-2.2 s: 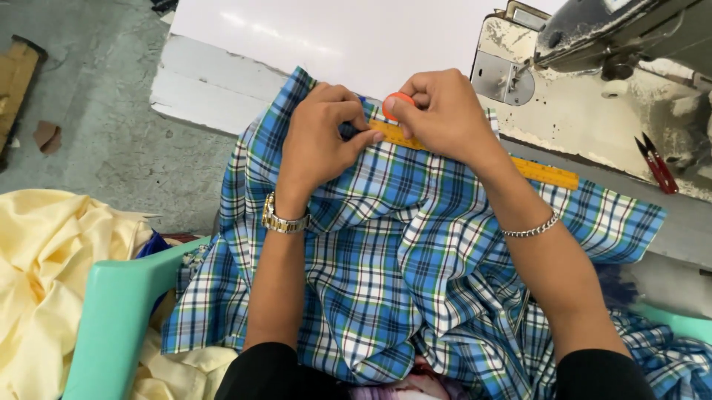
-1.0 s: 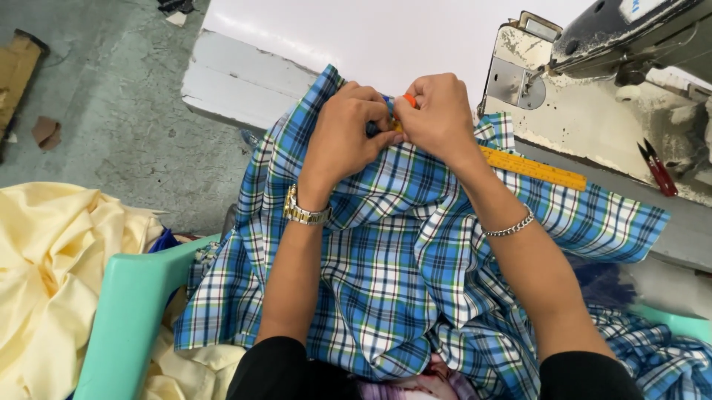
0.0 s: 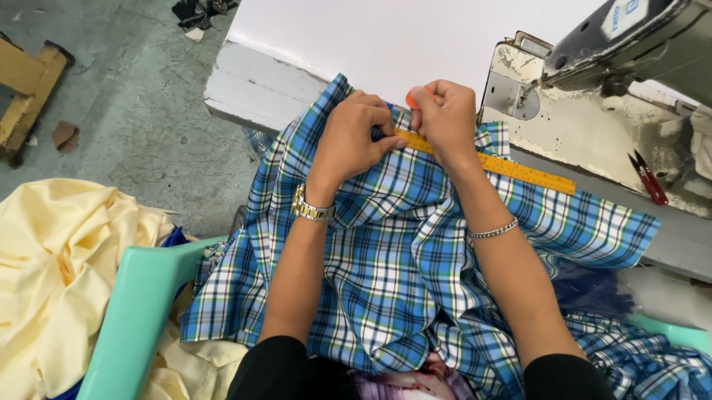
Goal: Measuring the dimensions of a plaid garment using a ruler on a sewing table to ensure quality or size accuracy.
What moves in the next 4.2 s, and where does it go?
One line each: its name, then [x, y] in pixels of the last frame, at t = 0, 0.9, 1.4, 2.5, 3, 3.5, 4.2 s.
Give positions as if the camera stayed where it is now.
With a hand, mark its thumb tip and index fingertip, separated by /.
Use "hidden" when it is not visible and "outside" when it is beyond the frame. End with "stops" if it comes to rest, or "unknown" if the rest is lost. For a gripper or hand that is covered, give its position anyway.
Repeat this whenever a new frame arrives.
blue plaid garment: [395, 239] [414, 250] [422, 251] [442, 197] [424, 217] stops
yellow ruler: [485, 162] [508, 175] [540, 154] [498, 163] [505, 185] stops
orange tailor's chalk: [413, 100] [605, 214] [639, 240] [615, 223] [603, 219] stops
left hand: [402, 144]/[388, 142] [394, 133]/[379, 123] [343, 109]/[332, 98] [426, 103]/[428, 105] [445, 146]/[433, 137] [435, 157]/[427, 150] [437, 157]/[428, 154]
right hand: [414, 92]/[410, 104] [578, 203]/[593, 202] [601, 213]/[595, 227] [583, 203]/[575, 218] [557, 206]/[561, 202] [562, 199]/[566, 200] [563, 197]/[569, 205]

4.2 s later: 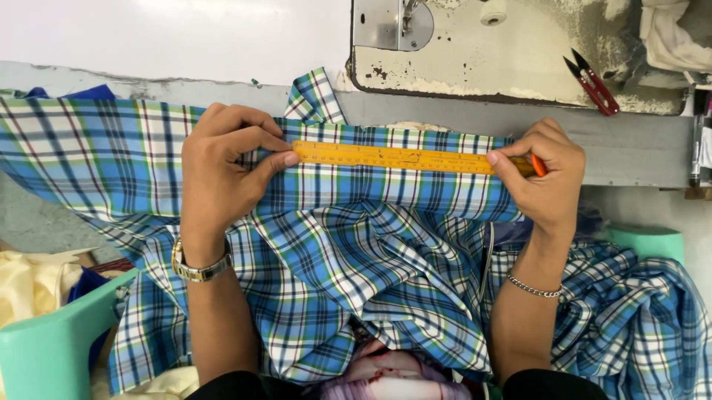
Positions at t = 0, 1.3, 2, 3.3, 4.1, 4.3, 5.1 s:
yellow ruler: [408, 159] [418, 160] [418, 160] [424, 161] stops
left hand: [301, 150]/[290, 148] [311, 158]/[293, 149] stops
right hand: [488, 149]/[496, 158] [497, 148]/[508, 162] [497, 147]/[507, 159] [499, 148]/[511, 162] [502, 149]/[514, 167] stops

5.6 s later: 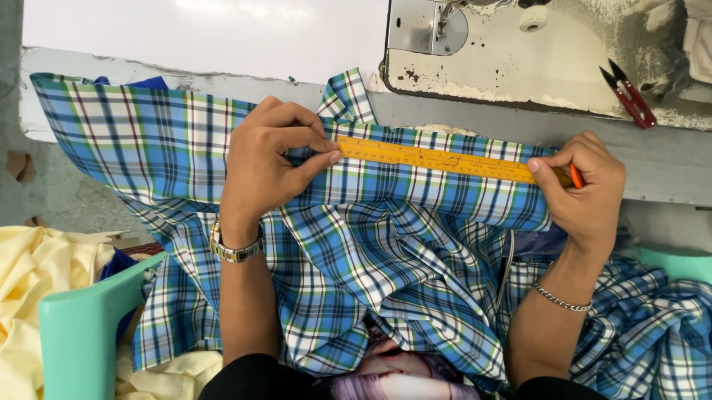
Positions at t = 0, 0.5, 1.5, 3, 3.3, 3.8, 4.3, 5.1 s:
left hand: [344, 153]/[333, 151] [347, 152]/[329, 154] [347, 140]/[332, 139] [347, 137]/[330, 139] [348, 137]/[330, 139] [344, 136]/[329, 141] [345, 139]/[329, 139] [349, 141]/[334, 140]

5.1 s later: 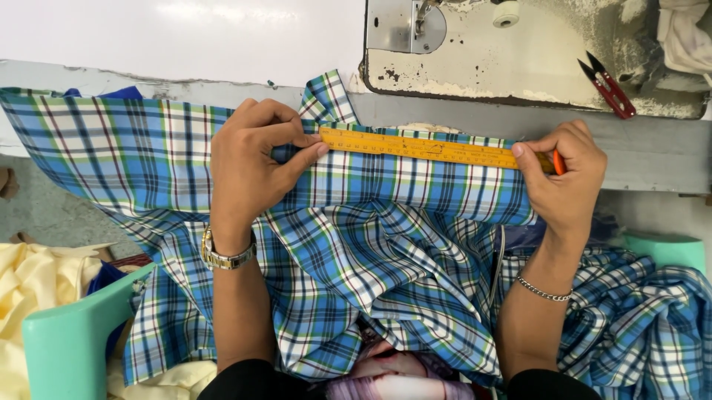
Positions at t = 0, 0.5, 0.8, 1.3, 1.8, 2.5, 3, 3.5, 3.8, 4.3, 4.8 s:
left hand: [330, 143]/[316, 142] [330, 142]/[314, 143] [332, 141]/[313, 141] [333, 139]/[322, 126] [329, 141]/[318, 128] [332, 144]/[309, 141] [332, 144]/[310, 140] [334, 142]/[312, 142] [339, 140]/[318, 146] [362, 175]/[332, 154] [385, 185]/[345, 157]
right hand: [514, 139]/[526, 160] [515, 140]/[526, 159] [514, 140]/[525, 160] [515, 140]/[525, 158] [505, 139]/[517, 152] [507, 138]/[518, 153] [507, 138]/[519, 153] [508, 138]/[519, 153] [507, 138]/[520, 152] [504, 138]/[519, 146] [506, 136]/[519, 145]

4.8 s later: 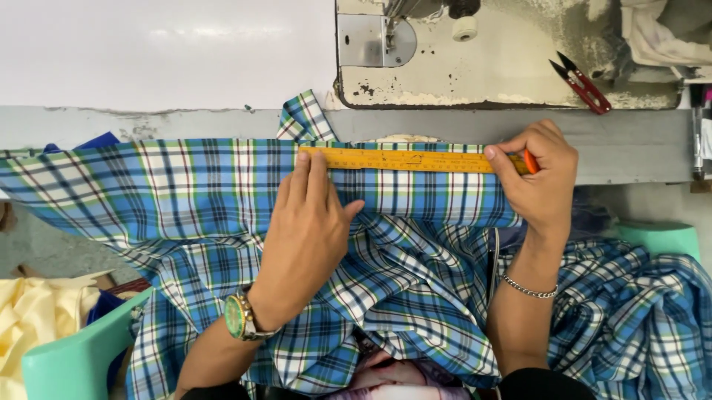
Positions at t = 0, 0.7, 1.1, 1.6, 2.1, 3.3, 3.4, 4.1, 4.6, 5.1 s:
blue plaid garment: [314, 242] [310, 247] [308, 250] [307, 250] [301, 256] [299, 256] [300, 256] [296, 263] [295, 270] [298, 277]
yellow ruler: [412, 160] [413, 161] [414, 163] [411, 166] [408, 166] [411, 182] [412, 182] [412, 181] [410, 182] [429, 179]
orange tailor's chalk: [531, 162] [532, 162] [534, 162] [519, 149] [462, 134] [452, 147] [452, 145] [462, 127] [512, 74] [512, 74]
left hand: [364, 202]/[324, 177] [378, 214]/[340, 163] [384, 227]/[370, 163] [384, 225]/[370, 165] [386, 228]/[364, 159] [371, 222]/[355, 178] [370, 221]/[355, 177] [372, 222]/[360, 180] [365, 220]/[352, 180] [366, 224]/[364, 183]
right hand: [482, 143]/[496, 151] [486, 145]/[498, 161] [488, 144]/[500, 160] [522, 135]/[501, 138] [447, 135]/[450, 141] [441, 143]/[449, 168] [440, 139]/[453, 168] [466, 125]/[462, 132] [463, 239]/[468, 207] [491, 210]/[503, 180]

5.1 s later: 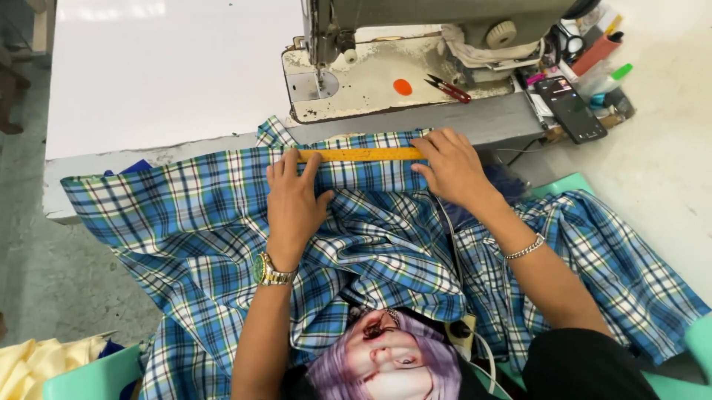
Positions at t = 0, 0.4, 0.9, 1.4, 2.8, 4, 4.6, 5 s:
blue plaid garment: [284, 239] [288, 240] [298, 235] [296, 232] [291, 237] [298, 259] [300, 257] [302, 254]
yellow ruler: [365, 154] [430, 135] [465, 73] [429, 67] [430, 87] stops
left hand: [327, 191]/[318, 156] [338, 197]/[325, 145] [341, 197]/[327, 143] [340, 195]/[327, 143] [342, 198]/[325, 147] [183, 175]/[171, 142] [188, 195]/[179, 159] [223, 230]/[210, 181]
right hand: [415, 169]/[413, 144] [477, 155]/[479, 147] [437, 125]/[444, 105] [423, 114]/[435, 99] [450, 97]/[452, 97] [395, 181]/[393, 177] [396, 177]/[396, 175] [400, 176]/[396, 178]

